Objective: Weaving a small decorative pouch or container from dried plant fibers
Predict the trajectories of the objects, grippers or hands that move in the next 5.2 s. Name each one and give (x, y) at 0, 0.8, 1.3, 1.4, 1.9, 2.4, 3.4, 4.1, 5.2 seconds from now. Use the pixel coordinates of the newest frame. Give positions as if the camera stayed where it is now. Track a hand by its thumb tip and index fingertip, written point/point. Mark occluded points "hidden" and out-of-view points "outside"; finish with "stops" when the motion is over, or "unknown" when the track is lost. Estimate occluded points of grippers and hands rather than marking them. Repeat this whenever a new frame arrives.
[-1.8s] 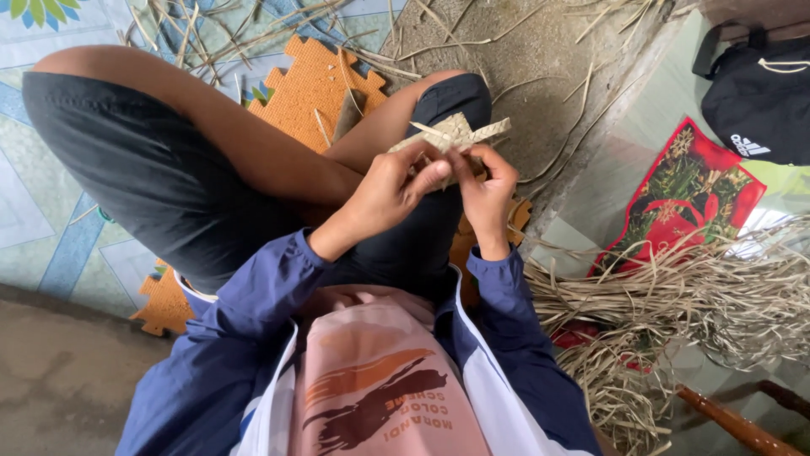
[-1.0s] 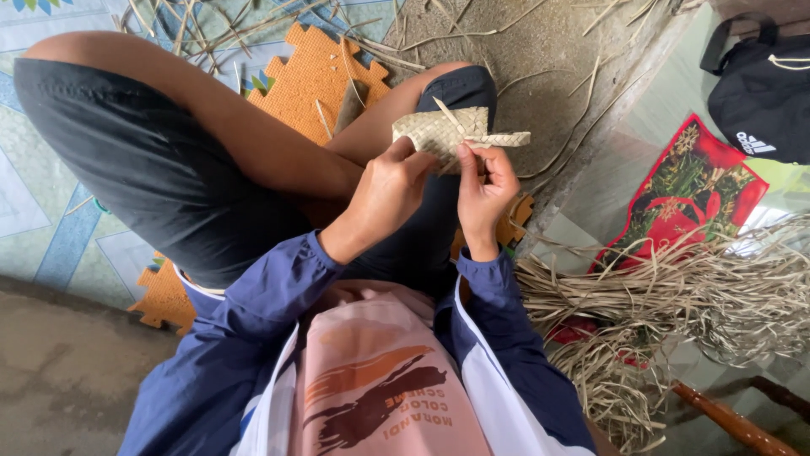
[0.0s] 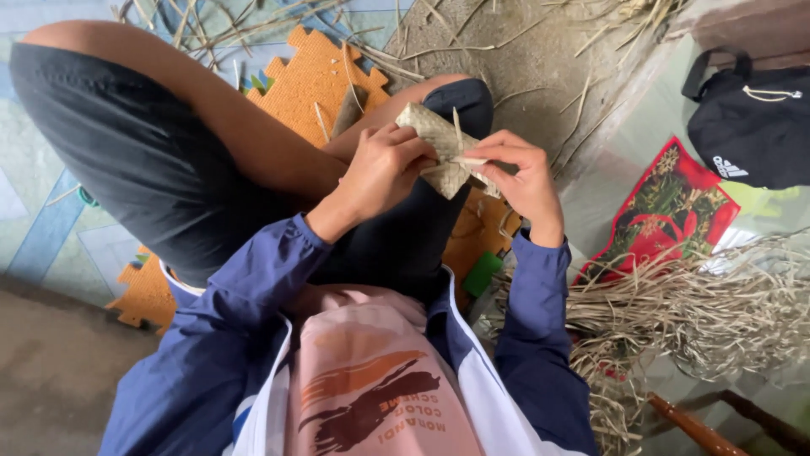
small woven straw pouch with strap: (440, 149) (447, 154) (454, 157) (454, 156) (450, 159) (465, 151) (452, 117) (453, 119) (442, 122)
thin pink-handled tool: hidden (355, 173) (361, 172) (361, 173) (360, 179) (358, 185) (350, 152) (375, 125) (367, 155)
left hand: (435, 163)/(429, 160) (442, 170)/(435, 174) (429, 175)/(438, 178) (428, 175)/(438, 178) (434, 178)/(436, 179) (443, 164)/(440, 160) (438, 149)/(432, 140) (461, 137)/(462, 122) (461, 165)/(458, 153)
right hand: (469, 167)/(466, 156) (470, 180)/(474, 178) (479, 183)/(487, 178) (479, 181)/(487, 178) (471, 183)/(478, 174) (537, 192)/(528, 196) (465, 116)/(479, 151) (473, 109)/(469, 137) (469, 110)/(476, 156)

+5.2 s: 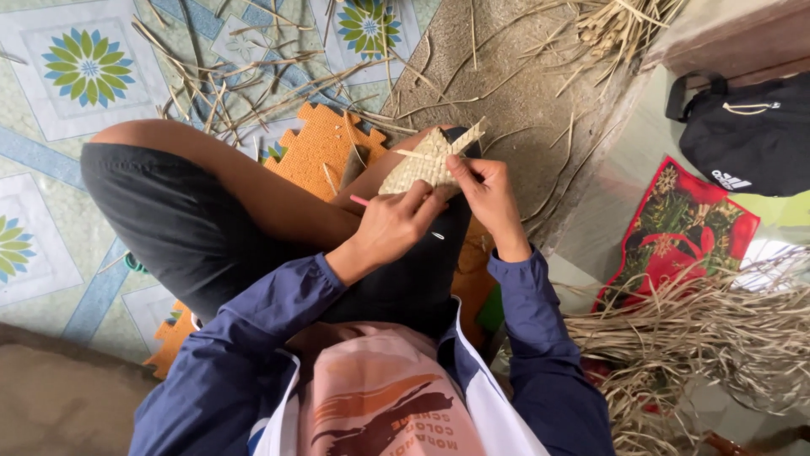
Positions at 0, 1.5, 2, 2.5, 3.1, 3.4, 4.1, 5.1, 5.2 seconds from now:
small woven straw pouch with strap: (424, 168) (421, 181) (423, 181) (420, 178) (427, 194) (425, 192) (431, 199) (456, 193) (458, 192)
thin pink-handled tool: (362, 201) hidden hidden hidden (349, 216) (351, 214) (367, 245) hidden hidden
left hand: (444, 202)/(440, 192) (416, 205)/(415, 206) (420, 206)/(421, 210) (424, 203)/(420, 203) (420, 201)/(415, 208) (418, 201)/(415, 210) (426, 209)/(424, 220) (433, 208)/(429, 210) (433, 208)/(429, 210)
right hand: (447, 156)/(460, 194) (442, 186)/(454, 184) (443, 192)/(460, 193) (440, 195)/(452, 192) (454, 200)/(441, 195) (447, 213)/(449, 207) (458, 210)/(459, 208) (471, 200)/(473, 195) (473, 199)/(476, 193)

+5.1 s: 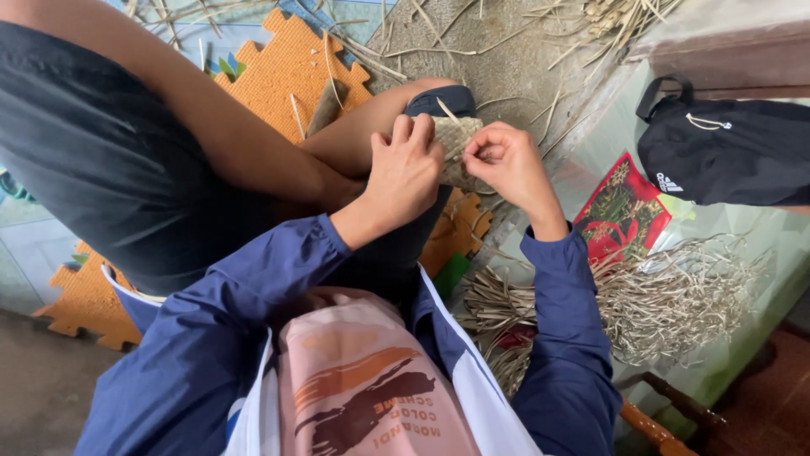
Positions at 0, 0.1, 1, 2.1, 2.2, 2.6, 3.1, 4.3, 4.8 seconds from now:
small woven straw pouch with strap: (454, 151) (456, 150) (454, 146) (457, 142) (458, 141) (448, 129) (436, 124) stops
thin pink-handled tool: hidden hidden hidden hidden hidden (362, 154) (359, 132) (361, 114) (345, 134)
left hand: (431, 164)/(427, 165) (431, 164)/(427, 166) (430, 164)/(423, 166) (435, 153)/(424, 148) (437, 152)/(424, 149) (449, 151)/(452, 148) (434, 147)/(438, 143) (436, 150)/(436, 140) (427, 167)/(426, 155)
right hand: (465, 160)/(469, 154) (467, 159)/(471, 153) (462, 161)/(462, 146) (461, 130)/(472, 163) (462, 129)/(473, 160) (458, 123)/(461, 143) (451, 120)/(457, 157) (441, 116)/(438, 127) (439, 118)/(451, 150)

